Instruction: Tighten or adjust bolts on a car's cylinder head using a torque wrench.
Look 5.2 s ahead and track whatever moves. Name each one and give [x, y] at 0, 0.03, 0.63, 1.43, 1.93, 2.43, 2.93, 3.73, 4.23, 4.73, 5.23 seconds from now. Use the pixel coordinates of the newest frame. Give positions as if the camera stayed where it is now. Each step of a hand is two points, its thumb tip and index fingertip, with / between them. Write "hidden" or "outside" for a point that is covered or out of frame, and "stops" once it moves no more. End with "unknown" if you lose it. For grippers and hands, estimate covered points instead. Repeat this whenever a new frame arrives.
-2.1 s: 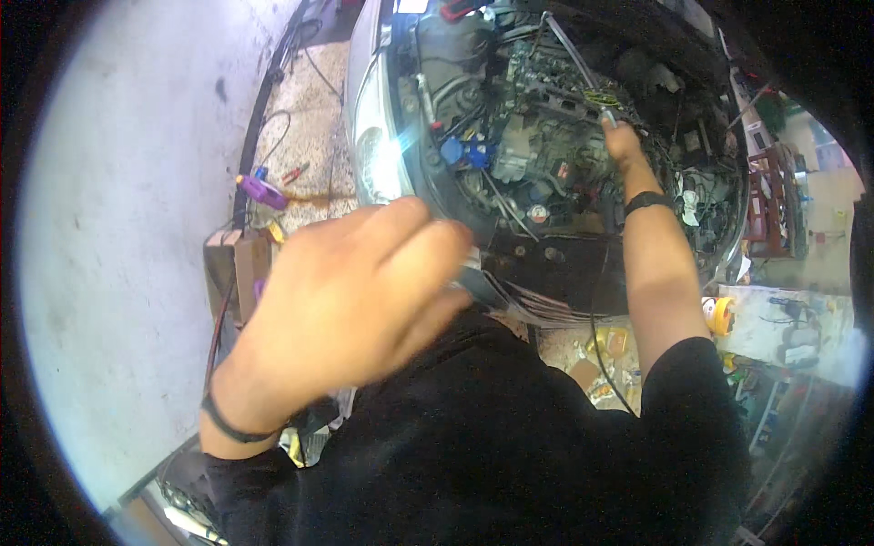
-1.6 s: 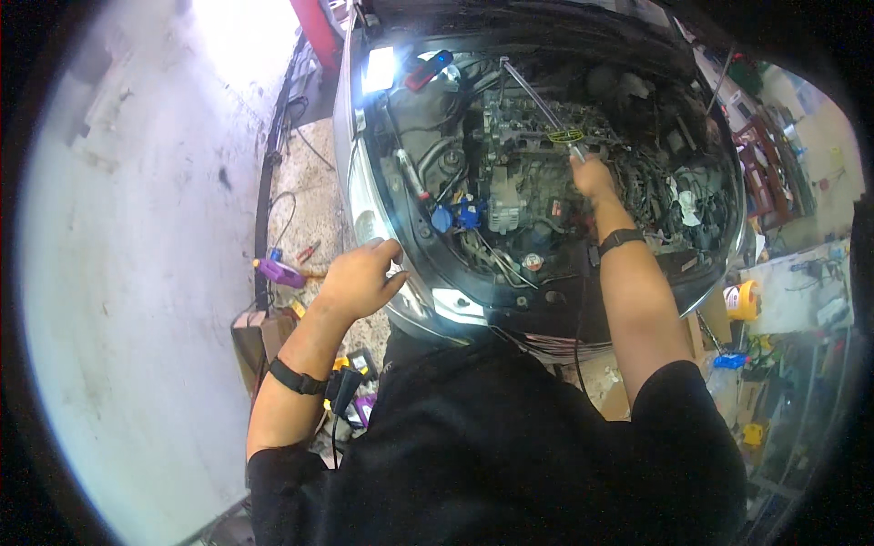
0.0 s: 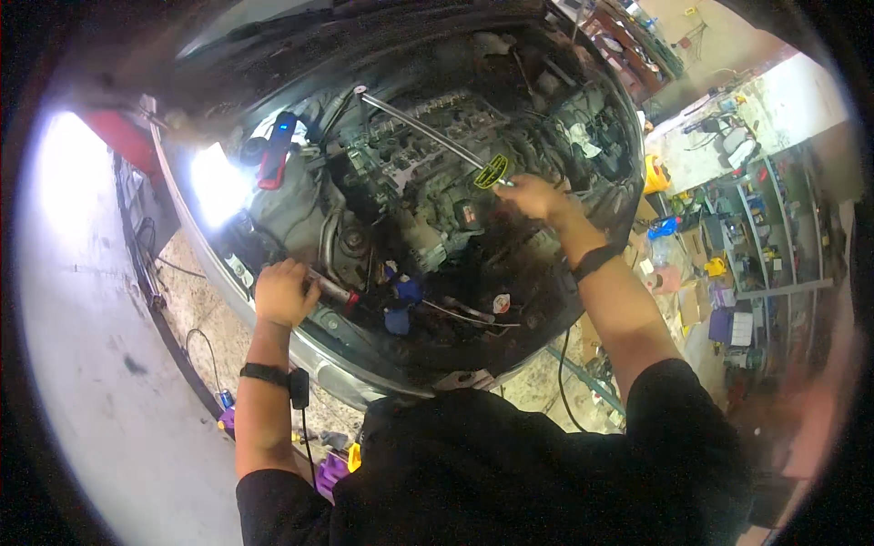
beam torque wrench with yellow scale: [445, 142] [445, 141] [445, 138] [445, 138] [442, 135] [442, 132] [440, 135] [440, 134] [451, 119] [458, 103] [507, 183]
right hand: [495, 186]/[508, 194] [494, 185]/[508, 192] [495, 186]/[511, 186] [496, 184]/[513, 188] [491, 184]/[506, 186] [492, 182]/[509, 177] [493, 179]/[507, 176] [493, 169]/[508, 178] [504, 159]/[521, 154] [521, 143]/[536, 141] [541, 243]/[548, 256]

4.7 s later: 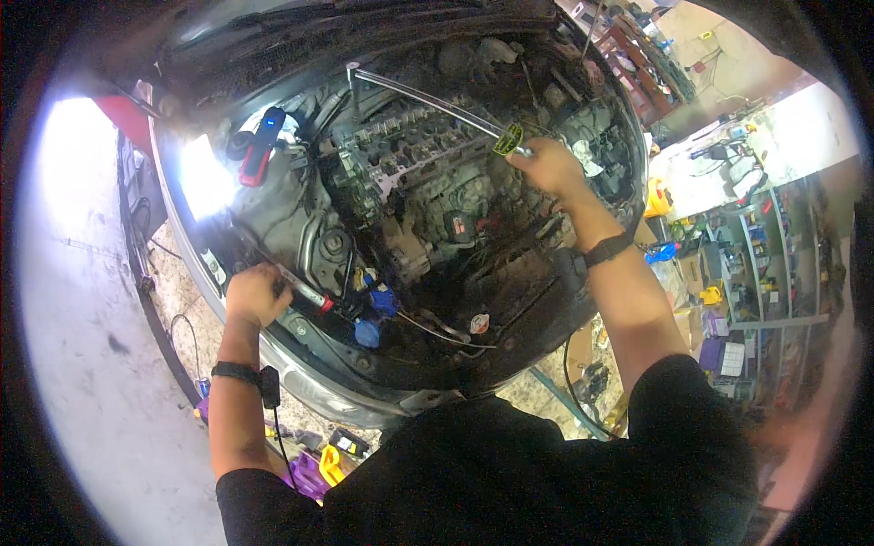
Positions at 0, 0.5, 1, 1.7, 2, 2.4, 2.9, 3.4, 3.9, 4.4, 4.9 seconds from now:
beam torque wrench with yellow scale: [452, 111] [498, 199] [486, 212] [477, 217] stops
left hand: [288, 291]/[274, 283] [284, 294]/[273, 281] [283, 293]/[271, 283] [281, 290]/[269, 280] [277, 289]/[266, 278] [281, 290]/[272, 280] [282, 298]/[272, 288] [276, 304]/[268, 292] [271, 323]/[263, 302] [263, 330]/[254, 308] [264, 334]/[254, 316]
right hand: [511, 158]/[528, 156] [525, 265]/[531, 279] [507, 275]/[517, 288] [491, 292]/[503, 286] [489, 293]/[501, 289] [493, 299]/[504, 289] [370, 138]/[374, 134] [357, 145]/[357, 144] [481, 90]/[486, 88] [477, 103]/[473, 102] [477, 106]/[471, 102]

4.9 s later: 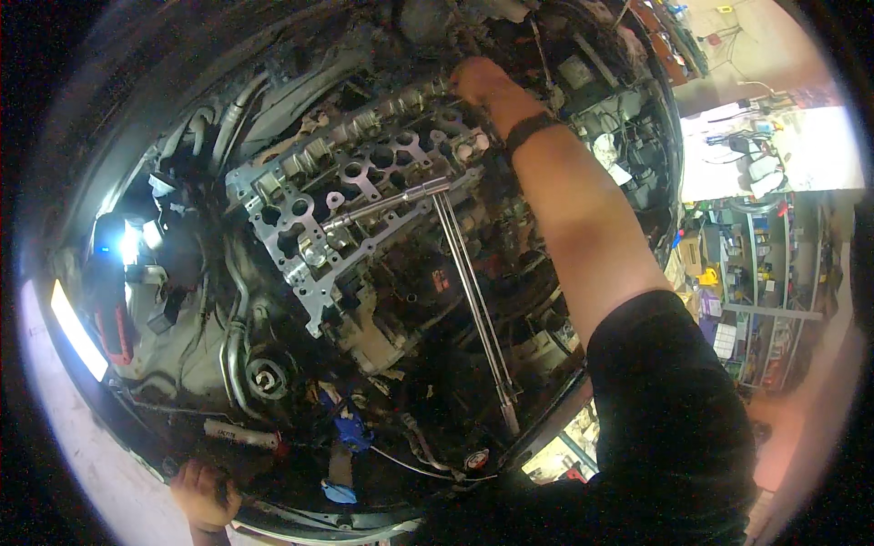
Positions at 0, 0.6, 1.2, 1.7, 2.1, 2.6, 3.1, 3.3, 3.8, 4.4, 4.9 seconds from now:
beam torque wrench with yellow scale: [475, 296] [475, 296] [659, 72] [553, 35] [524, 30] [508, 25] [490, 10] [486, 4] [530, 11] [524, 21] [538, 34]
left hand: [229, 488]/[211, 471] [225, 478]/[212, 469] [223, 469]/[211, 460] [218, 462]/[199, 456] [220, 463]/[193, 453] [227, 447]/[205, 436] [469, 18]/[455, 5] [453, 14]/[441, 10] [461, 21]/[446, 13] [464, 26]/[443, 21] [446, 21]/[431, 19]
right hand: [466, 91]/[455, 84] [471, 310]/[464, 314] [709, 181]/[684, 189] [616, 68]/[621, 56] [579, 49]/[584, 44] [562, 35]/[565, 33] [534, 25]/[532, 11] [531, 16]/[531, 6] [604, 9]/outside [599, 42]/[598, 28] [626, 63]/[621, 55]

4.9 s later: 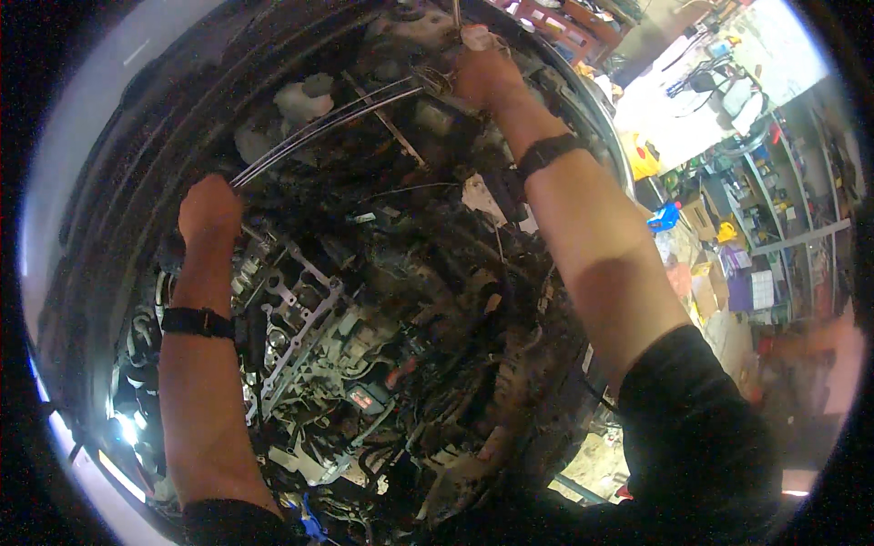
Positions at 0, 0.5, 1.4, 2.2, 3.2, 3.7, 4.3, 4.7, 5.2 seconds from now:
beam torque wrench with yellow scale: [341, 117] [348, 122] [368, 173] [357, 167] [369, 198] [372, 170] [368, 142] [364, 94] [481, 187]
left hand: [225, 192]/[219, 193] [227, 191]/[222, 190] [227, 201]/[217, 194] [215, 202]/[211, 196] [227, 189]/[221, 183] [241, 186]/[232, 179] [282, 240]/[267, 235] [272, 234]/[259, 229] [302, 264]/[288, 264]
right hand: [467, 80]/[464, 69] [480, 94]/[488, 82] [508, 187]/[523, 175] [494, 179]/[508, 160] [510, 246]/[526, 227] [513, 199]/[535, 178] [499, 144]/[506, 118] [522, 127]/[527, 107] [607, 273]/[616, 270]

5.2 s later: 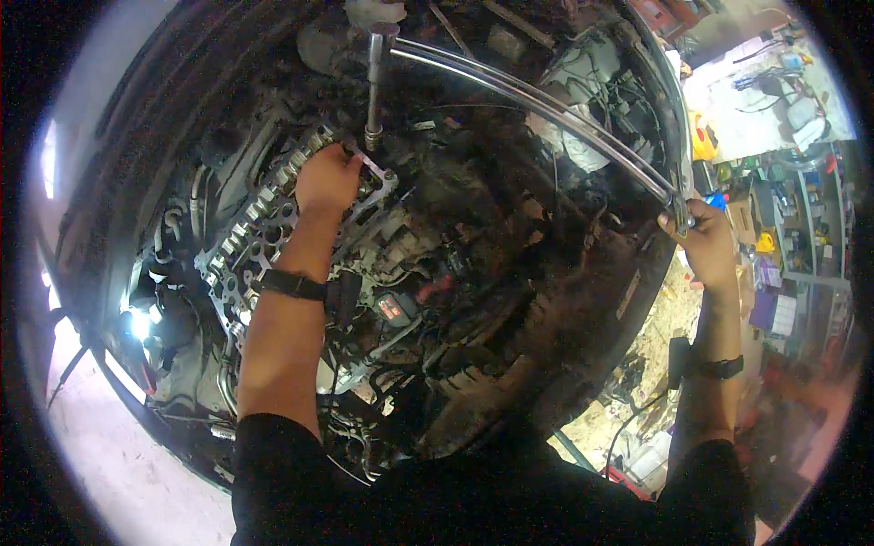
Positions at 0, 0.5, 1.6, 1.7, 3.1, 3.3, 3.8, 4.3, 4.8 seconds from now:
beam torque wrench with yellow scale: [553, 109] [566, 103] [543, 95] [543, 92] [436, 31] [428, 26] [404, 22] [413, 27] [490, 95]
left hand: [357, 158]/[342, 159] [360, 154]/[348, 158] [353, 167]/[350, 162] [353, 166]/[350, 161] [334, 100]/[305, 92] [333, 96]/[303, 91] [326, 79]/[308, 97] [317, 74]/[320, 93] [315, 83]/[324, 93]
right hand: [661, 219]/[669, 220] [666, 219]/[672, 219] [658, 188]/[662, 181] [658, 189]/[662, 181] [571, 15]/[581, 16] [557, 5]/[565, 3] outside outside [642, 150]/[643, 124]

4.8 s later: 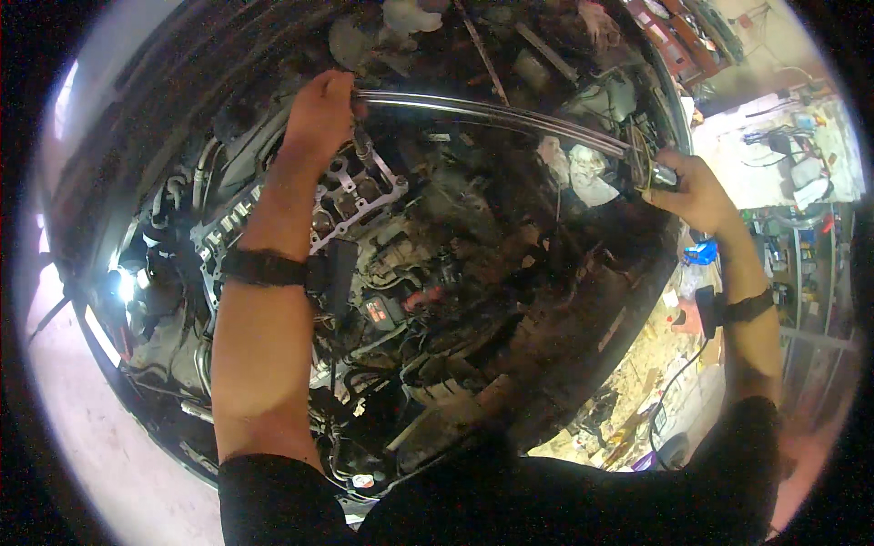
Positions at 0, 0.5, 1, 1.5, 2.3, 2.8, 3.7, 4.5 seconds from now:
beam torque wrench with yellow scale: [516, 120] [514, 129] [514, 139] [513, 157] [495, 209] [520, 169] [498, 200] [503, 202]
left hand: [348, 76]/[354, 88] [349, 86]/[357, 105] [329, 98]/[324, 94] [318, 94]/[317, 91] [339, 83]/[338, 84] [343, 71]/[343, 84] [376, 60]/[363, 59] [256, 176]/[255, 174]
right hand: [649, 195]/[654, 169] [663, 200]/[649, 202] [662, 210]/[649, 194] [657, 236]/[653, 228] [610, 341]/[597, 317] [636, 296]/[648, 306] [558, 362]/[599, 366] [588, 286]/[606, 276]

